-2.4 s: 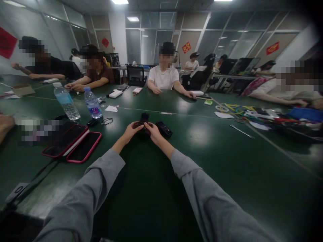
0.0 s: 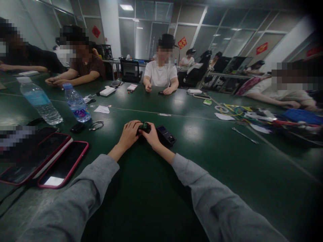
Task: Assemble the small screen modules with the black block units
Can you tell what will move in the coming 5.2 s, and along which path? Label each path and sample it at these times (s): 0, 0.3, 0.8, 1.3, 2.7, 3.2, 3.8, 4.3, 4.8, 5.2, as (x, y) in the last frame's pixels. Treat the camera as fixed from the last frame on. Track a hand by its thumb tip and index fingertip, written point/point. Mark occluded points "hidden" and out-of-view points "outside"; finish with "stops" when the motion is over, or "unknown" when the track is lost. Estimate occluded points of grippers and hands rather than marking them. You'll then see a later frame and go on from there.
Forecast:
black block housing: (143, 127) (142, 128) (141, 128) (140, 131) (140, 125) (140, 125) (139, 127) (137, 128) stops
left hand: (140, 133)/(143, 125) (141, 133)/(139, 125) (142, 133)/(139, 125) (140, 128)/(137, 129) (141, 131)/(139, 129) (140, 131)/(138, 129) (139, 129)/(138, 129) (136, 126)/(134, 124) stops

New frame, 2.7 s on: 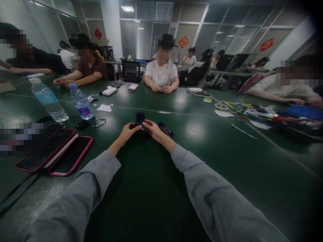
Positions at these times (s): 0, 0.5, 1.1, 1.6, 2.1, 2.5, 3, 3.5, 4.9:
black block housing: (140, 121) (140, 121) (139, 123) (137, 125) (137, 125) (137, 125) (136, 125) (134, 123) (134, 125)
black block housing: (166, 129) (166, 129) (166, 129) (166, 129) (166, 129) (166, 129) (166, 129) (164, 131) (155, 136)
left hand: (141, 126)/(139, 125) (140, 126)/(138, 125) (139, 124)/(138, 126) (136, 122)/(135, 121) (135, 122)/(133, 120) (136, 124)/(133, 120) (136, 125)/(133, 120) (132, 124)/(133, 119) (153, 134)/(149, 128)
right hand: (143, 124)/(143, 120) (143, 126)/(143, 121) (142, 124)/(144, 121) (140, 126)/(142, 122) (139, 125)/(142, 123) (138, 125)/(142, 124) (141, 127)/(141, 124) (169, 131)/(172, 126) (159, 144)/(158, 131)

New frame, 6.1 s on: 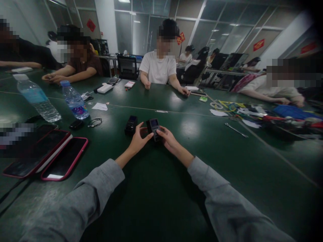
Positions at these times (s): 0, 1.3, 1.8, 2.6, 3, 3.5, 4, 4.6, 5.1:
black block housing: (154, 129) (152, 134) (151, 137) (151, 137) (154, 128) (152, 130) stops
left hand: (152, 134)/(144, 122) (150, 131)/(146, 125) (149, 130)/(147, 128) (149, 129)/(145, 124) (155, 138)/(150, 129) stops
right hand: (156, 131)/(157, 126) (154, 137)/(157, 132) (151, 140)/(150, 132) (153, 139)/(151, 130) (157, 136)/(156, 127) (155, 138)/(154, 128) (156, 136)/(154, 128) stops

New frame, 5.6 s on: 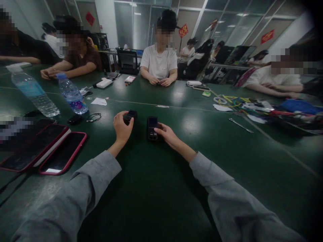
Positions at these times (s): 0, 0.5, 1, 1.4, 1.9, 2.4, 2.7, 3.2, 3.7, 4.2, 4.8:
black block housing: (130, 118) (133, 120) (139, 123) (140, 123) (139, 122) stops
black block housing: (152, 128) (151, 122) (150, 122) (150, 122) (149, 122) (149, 122) (149, 122) (149, 122) (149, 122) (151, 121) (162, 110)
left hand: (132, 118)/(128, 113) (134, 120)/(129, 114) (140, 123)/(136, 115) (145, 132)/(139, 115) (144, 130)/(139, 115) (143, 129)/(144, 118) stops
right hand: (155, 129)/(154, 122) (152, 122)/(152, 119) unknown

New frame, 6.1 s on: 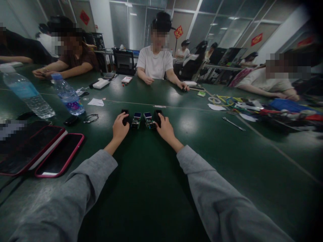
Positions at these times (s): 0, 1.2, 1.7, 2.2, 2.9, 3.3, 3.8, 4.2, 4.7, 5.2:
left hand: (127, 122)/(129, 115) (141, 126)/(143, 120) (140, 125)/(141, 118) (139, 125)/(140, 117) stops

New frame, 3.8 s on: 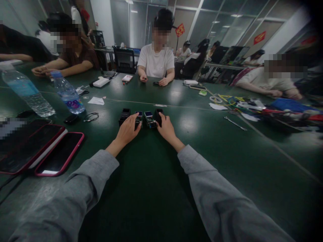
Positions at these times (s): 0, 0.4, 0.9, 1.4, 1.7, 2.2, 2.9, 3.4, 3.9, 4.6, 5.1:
left hand: (141, 124)/(139, 114) (141, 124)/(140, 114) (141, 125)/(140, 115) (140, 124)/(139, 116) (140, 124)/(140, 116) (140, 124)/(141, 116) (141, 125)/(143, 117) (138, 123)/(140, 117) (138, 123)/(141, 120) (142, 125)/(143, 122) (142, 126)/(142, 123)

